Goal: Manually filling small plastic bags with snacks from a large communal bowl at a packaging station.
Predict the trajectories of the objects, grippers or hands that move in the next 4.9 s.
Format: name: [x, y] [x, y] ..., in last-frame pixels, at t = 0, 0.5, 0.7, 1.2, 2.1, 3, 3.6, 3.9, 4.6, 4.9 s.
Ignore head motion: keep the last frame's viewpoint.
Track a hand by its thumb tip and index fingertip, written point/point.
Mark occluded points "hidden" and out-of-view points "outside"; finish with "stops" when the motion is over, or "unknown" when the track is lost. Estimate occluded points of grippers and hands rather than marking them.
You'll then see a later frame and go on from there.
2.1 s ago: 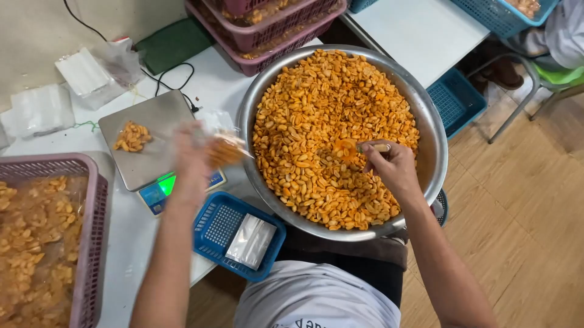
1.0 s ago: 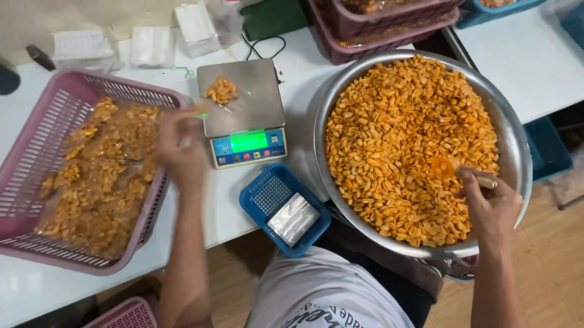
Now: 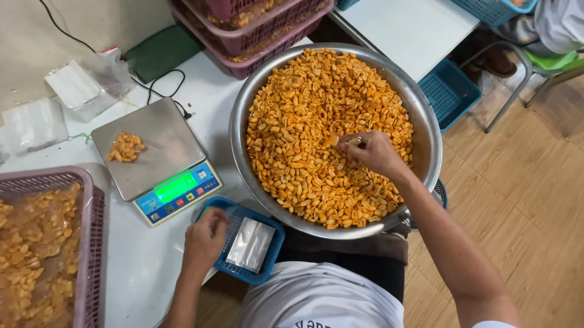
small orange scoop: [339, 141] [347, 150] [339, 151] [347, 132] [363, 121] [347, 147] [348, 99] [331, 139] [336, 147] [341, 129]
small clear snack bag: [128, 148] [128, 148] [128, 148] [128, 148] [128, 148] [76, 168] hidden hidden hidden hidden
small clear snack bag: [222, 221] [240, 206] [265, 180] [322, 158] [330, 160] [161, 129] stops
small clear snack bag: hidden hidden hidden hidden hidden hidden hidden [228, 226] [275, 165] [291, 156]
left hand: [222, 222]/[227, 221] [236, 201]/[244, 196] [275, 180]/[275, 178] [329, 155]/[327, 148] [324, 159]/[328, 153] [48, 166]/[47, 160] [244, 236]/[226, 227] [231, 228]/[231, 228] [286, 162]/[285, 165] [295, 152]/[292, 161]
right hand: [343, 147]/[339, 144] [342, 152]/[341, 164] [346, 147]/[345, 154] [350, 139]/[347, 135] [382, 121]/[378, 120] [351, 148]/[352, 143] [348, 108]/[349, 103] [333, 146]/[329, 142] [341, 141]/[341, 157] [349, 120]/[350, 129]

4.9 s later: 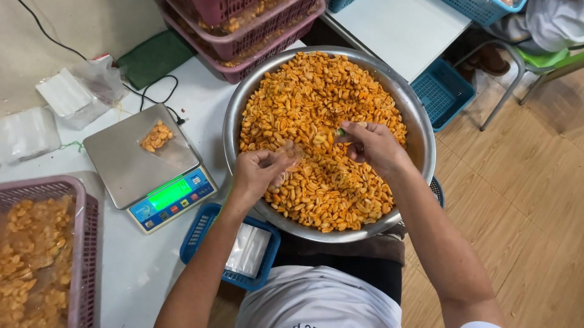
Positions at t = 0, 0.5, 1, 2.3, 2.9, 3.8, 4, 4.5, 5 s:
small orange scoop: [336, 134] [329, 130] [344, 140] [331, 164] [344, 160] [331, 144] [333, 140] [350, 137] [333, 163]
small clear snack bag: [157, 138] [157, 138] [157, 138] [37, 292] hidden hidden hidden hidden hidden
small clear snack bag: [286, 162] [310, 157] [318, 157] [115, 154] stops
small clear snack bag: hidden hidden hidden hidden [221, 228] [306, 172] [318, 165] [287, 159] [150, 143]
left hand: [290, 158]/[288, 167] [309, 158]/[314, 145] [325, 163]/[324, 143] [88, 272]/[54, 276] [221, 230]/[227, 233] [318, 167]/[311, 170] [325, 170]/[327, 153] [290, 149]/[290, 147] [126, 160]/[113, 148]
right hand: [344, 125]/[345, 134] [329, 141]/[329, 136] [339, 145]/[345, 143] [332, 164]/[333, 160] [344, 164]/[343, 164] [336, 151]/[333, 149] [335, 153]/[335, 146] [355, 138]/[354, 132] [338, 162]/[335, 161]

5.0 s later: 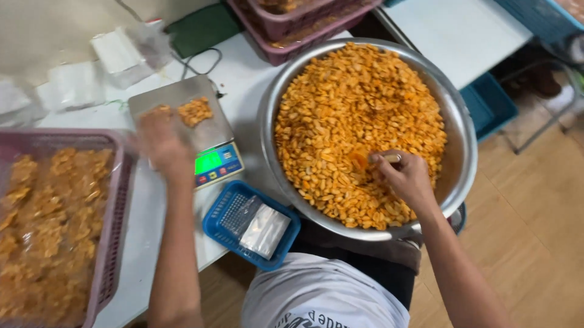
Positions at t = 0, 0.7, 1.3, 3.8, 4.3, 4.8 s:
small orange scoop: [370, 160] [388, 128] [395, 133] [366, 158] stops
small clear snack bag: [157, 116] [335, 149] [354, 137] hidden hidden hidden
brown striped towel: [385, 252] [385, 252] [385, 252] hidden [409, 233] [411, 243]
left hand: [168, 125]/[159, 112] [337, 182]/[317, 114] [348, 161]/[352, 116] unknown
right hand: [377, 160]/[373, 159] [402, 132]/[397, 125] [396, 139]/[399, 137] [483, 231]/[490, 215] [413, 246]/[406, 241] [409, 234]/[404, 226]

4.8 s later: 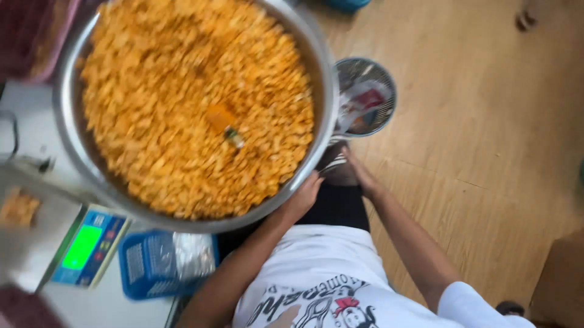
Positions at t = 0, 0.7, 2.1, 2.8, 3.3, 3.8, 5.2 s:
small orange scoop: [224, 123] [224, 123] [212, 95] [202, 113] [218, 129] [167, 126] [202, 127]
small clear snack bag: [18, 209] [18, 209] [18, 209] [18, 209] [18, 209] [18, 209] outside
small clear snack bag: hidden hidden hidden [147, 258] [129, 212] [153, 169] outside
brown striped towel: [337, 165] [336, 166] [315, 192] stops
left hand: [323, 177]/[319, 170] [329, 169]/[303, 159] [182, 255]/[165, 250] [152, 263]/[138, 251] [125, 218]/[128, 209] [159, 169]/[157, 154] outside
right hand: [336, 153]/[333, 143] [334, 136]/[340, 140] [219, 109]/[218, 96] [210, 122]/[206, 124] [221, 127]/[218, 132] [178, 132]/[168, 128] [212, 138]/[206, 130]

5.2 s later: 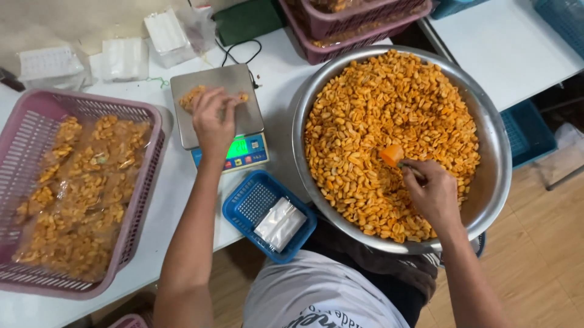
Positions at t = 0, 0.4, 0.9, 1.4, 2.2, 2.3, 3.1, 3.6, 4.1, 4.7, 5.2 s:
small orange scoop: [397, 159] [408, 167] [409, 171] [404, 168] [410, 164] [401, 161] [394, 163] [406, 141] [432, 137] [420, 153] [413, 155]
small clear snack bag: [235, 98] [332, 164] [392, 188] [408, 202] [98, 127] hidden hidden hidden hidden hidden hidden
small clear snack bag: [192, 98] [192, 98] [192, 98] [192, 98] [192, 98] [192, 98] [192, 98] [192, 98] [192, 98] [192, 98] [147, 100]
small clear snack bag: hidden hidden hidden hidden hidden hidden [289, 179] [372, 156] [391, 162] [247, 88] [240, 92]
left hand: [233, 101]/[232, 99] [328, 155]/[336, 144] [390, 184]/[396, 173] [400, 181]/[413, 184] [116, 123]/[94, 109] [155, 137]/[140, 121] [287, 178]/[290, 172] [378, 160]/[373, 155] [394, 166]/[399, 150] [254, 93]/[250, 92] [123, 91]/[122, 87]
right hand: [407, 171]/[404, 163] [419, 179]/[415, 171] [418, 185]/[419, 176] [417, 192]/[422, 179] [422, 176]/[416, 169] [411, 167]/[408, 163] [404, 163]/[396, 165] [422, 152]/[414, 146] [447, 151]/[441, 141] [437, 160]/[428, 161] [430, 163]/[424, 159]

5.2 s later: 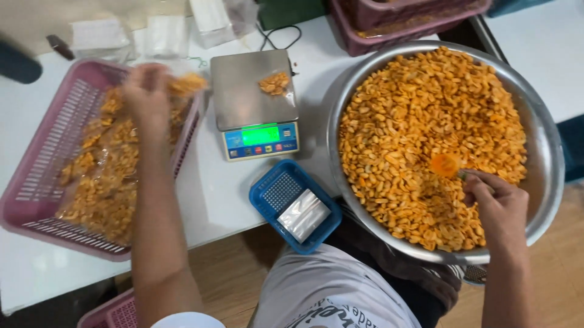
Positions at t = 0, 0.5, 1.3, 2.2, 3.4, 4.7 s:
small orange scoop: [452, 169] [470, 120] [426, 168] [449, 146] [480, 162] [475, 152]
small clear snack bag: [275, 85] [275, 85] [275, 85] [275, 85] [295, 70] [412, 164]
small clear snack bag: hidden hidden [294, 181] [427, 158] hidden [244, 76]
left hand: [165, 74]/[164, 70] [255, 170]/[255, 155] [294, 187]/[295, 189] [409, 165]/[405, 160] [300, 68]/[300, 69] [419, 178]/[424, 151]
right hand: [471, 180]/[464, 174] [469, 129]/[474, 126] [435, 174]/[424, 174] [463, 161]/[453, 155] [501, 171]/[488, 170] [503, 170]/[494, 161]

